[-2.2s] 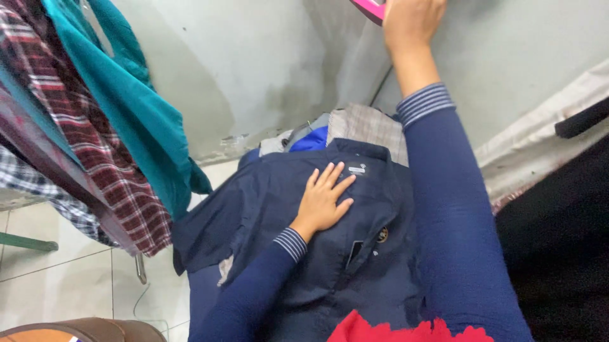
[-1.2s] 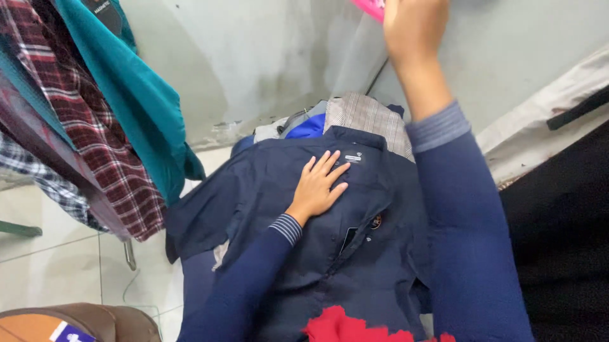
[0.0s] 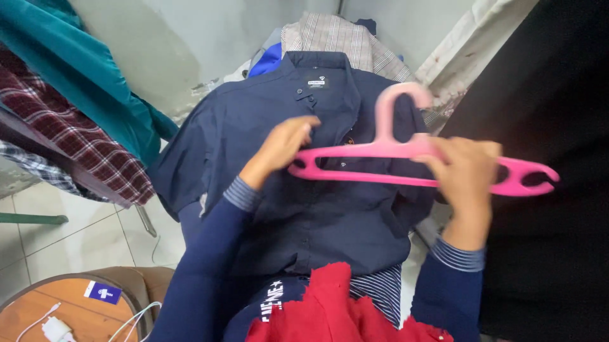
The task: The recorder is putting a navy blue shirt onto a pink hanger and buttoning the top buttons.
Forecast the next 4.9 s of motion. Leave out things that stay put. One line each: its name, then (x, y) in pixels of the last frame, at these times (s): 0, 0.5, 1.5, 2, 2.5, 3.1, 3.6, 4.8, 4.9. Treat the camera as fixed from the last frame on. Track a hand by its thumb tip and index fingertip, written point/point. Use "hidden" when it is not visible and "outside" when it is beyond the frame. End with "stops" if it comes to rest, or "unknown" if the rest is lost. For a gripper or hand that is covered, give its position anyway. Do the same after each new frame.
pink plastic hanger: (404, 155) (416, 126) (316, 105) (321, 108) (302, 94) (312, 104) (309, 107) (295, 86) (292, 83)
navy blue button-up shirt: (304, 171) (308, 170) (302, 180) (301, 182) (304, 179) (308, 184) (311, 188) (297, 179) (298, 178)
left hand: (306, 129)/(316, 124) (284, 109)/(284, 106) (294, 133)/(297, 116) (284, 127)/(284, 124) (297, 128)/(297, 124) (323, 133)/(325, 124) (320, 141)/(320, 133) (275, 183)/(264, 161) (273, 183)/(263, 160)
right hand: (417, 157)/(430, 141) (430, 144)/(451, 133) (329, 138)/(359, 121) (370, 145)/(379, 110) (336, 127)/(343, 90) (373, 133)/(374, 131) (393, 129)/(394, 125) (297, 84)/(287, 71) (286, 62)/(276, 46)

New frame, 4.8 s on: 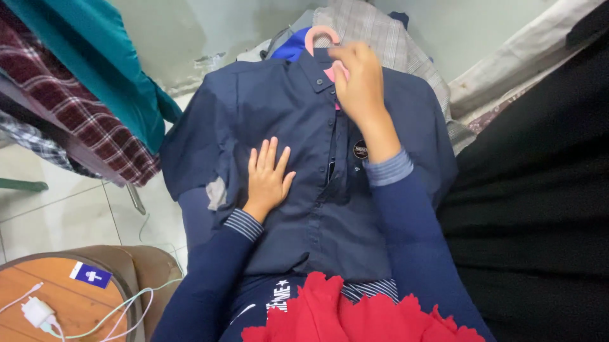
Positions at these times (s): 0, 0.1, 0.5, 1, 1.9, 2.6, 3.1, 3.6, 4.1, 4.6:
pink plastic hanger: (332, 72) (326, 68) (339, 73) (356, 82) stops
navy blue button-up shirt: (319, 171) (319, 170) (319, 171) (323, 164) (330, 162) (331, 167) (335, 172) (337, 172) (340, 174) (335, 176)
left hand: (294, 173)/(287, 148) (293, 172)/(286, 147) (292, 176)/(286, 153) (296, 175)/(287, 148) (316, 183)/(322, 167) (329, 169)/(324, 166) (329, 157)/(326, 157) (363, 152)/(377, 140) (338, 193)/(344, 175) (333, 175)/(332, 175)
right hand: (338, 71)/(330, 55) (327, 45)/(320, 25) (330, 23)/(328, 19) (365, 89)/(365, 81) (342, 168)/(351, 164) (346, 180)/(353, 178) (355, 184)/(360, 185) (349, 190)/(354, 188) (339, 183)/(345, 183) (335, 182)/(340, 182)

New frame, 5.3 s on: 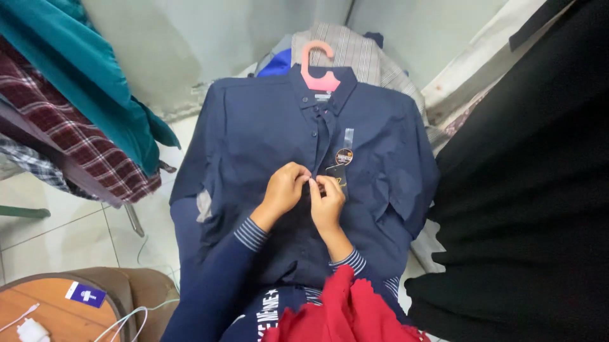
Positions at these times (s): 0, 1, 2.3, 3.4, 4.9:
left hand: (308, 179)/(306, 178) (306, 177)/(304, 174) (314, 141)/(314, 135) (307, 141)/(305, 133) (306, 141)/(306, 135)
right hand: (310, 180)/(313, 180) (307, 182)/(307, 178) (320, 145)/(325, 139) (312, 143)/(315, 140) (310, 145)/(313, 139)

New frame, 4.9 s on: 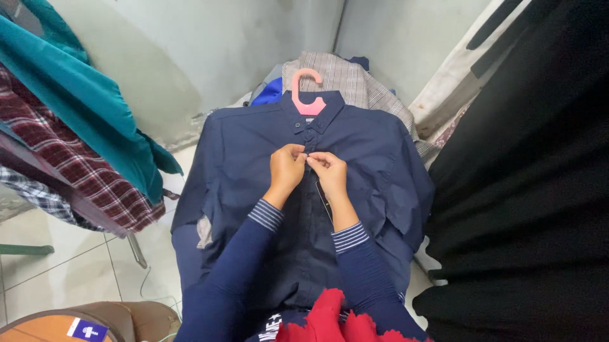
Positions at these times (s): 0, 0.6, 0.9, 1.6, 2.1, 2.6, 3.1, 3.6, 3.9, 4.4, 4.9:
navy blue button-up shirt: (304, 202) (308, 204) (307, 198) (301, 183) (300, 179) (302, 189) (304, 189) (303, 194) (303, 195) (302, 199) (301, 200)
left hand: (303, 157)/(302, 151) (304, 157)/(302, 148) (305, 153)/(302, 143) (301, 127)/(303, 123) (304, 127)/(303, 126) (304, 130)/(303, 127) (305, 132)/(305, 126) (304, 133)/(304, 126) (304, 132)/(303, 125) (303, 139)/(302, 131) (302, 140)/(301, 136)
right hand: (307, 161)/(310, 155) (311, 159)/(313, 156) (311, 156)/(309, 153) (314, 131)/(308, 122) (312, 125)/(311, 121) (311, 127)/(312, 124) (309, 128)/(309, 129) (306, 131)/(307, 127) (305, 130)/(305, 127) (305, 133)/(305, 130) (306, 135)/(304, 132)

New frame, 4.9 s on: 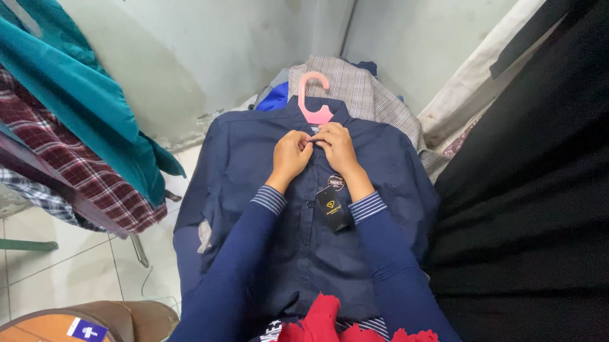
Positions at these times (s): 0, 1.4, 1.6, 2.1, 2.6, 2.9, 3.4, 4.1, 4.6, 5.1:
navy blue button-up shirt: (308, 207) (310, 200) (307, 205) (308, 206) (306, 212) (366, 205) stops
long black garment: (528, 199) (528, 199) (528, 199) (544, 252) (527, 243) (514, 225) (509, 225) (531, 228) (528, 224) (508, 217)
left hand: (310, 146)/(309, 142) (312, 145)/(302, 140) (304, 144)/(294, 140) (307, 147)/(297, 143) (303, 148)/(292, 140) (402, 212)/(403, 165) (386, 208)/(385, 208) (388, 237)/(394, 204) (404, 204)/(405, 201) (364, 168)/(374, 163)
right hand: (315, 141)/(313, 138) (349, 128)/(360, 120) (428, 111)/(480, 126) (452, 174)/(463, 177) (487, 236)/(501, 237) (381, 219)/(391, 213) (410, 224)/(437, 210) (385, 215)/(392, 225) (382, 215)/(409, 210) (369, 219)/(409, 200)

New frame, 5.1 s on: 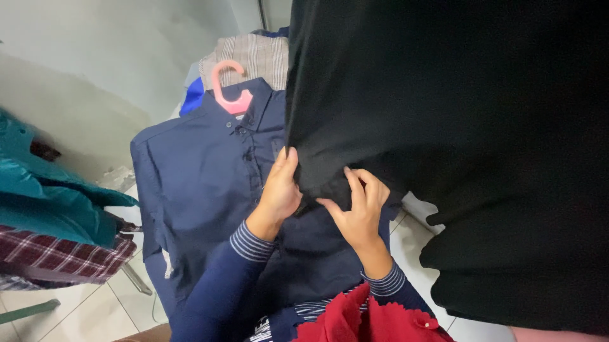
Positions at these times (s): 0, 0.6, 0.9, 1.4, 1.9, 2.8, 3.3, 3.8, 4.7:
pink plastic hanger: (235, 104) (235, 104) (235, 104) (235, 104) (235, 104) (235, 104) (238, 105) (244, 146) (56, 234)
navy blue button-up shirt: (247, 202) (247, 202) (247, 202) (247, 202) (247, 202) (247, 202) (262, 196) (243, 204) (153, 282)
long black garment: (452, 147) (465, 156) (474, 149) (478, 153) (485, 152) (478, 148) stops
left hand: (295, 148)/(306, 138) (317, 174)/(326, 153) (318, 155)/(326, 140) (341, 135)/(344, 136) outside/(383, 0) (277, 123)/(272, 107) (203, 126)/(194, 117) (206, 166)/(200, 159) outside
right hand: (317, 197)/(345, 166) (340, 197)/(349, 183) (340, 197)/(337, 192) (373, 187)/(370, 183) (351, 201)/(350, 191) (362, 174)/(373, 156) (360, 163)/(365, 151) (349, 162)/(365, 139) (238, 190)/(226, 135)

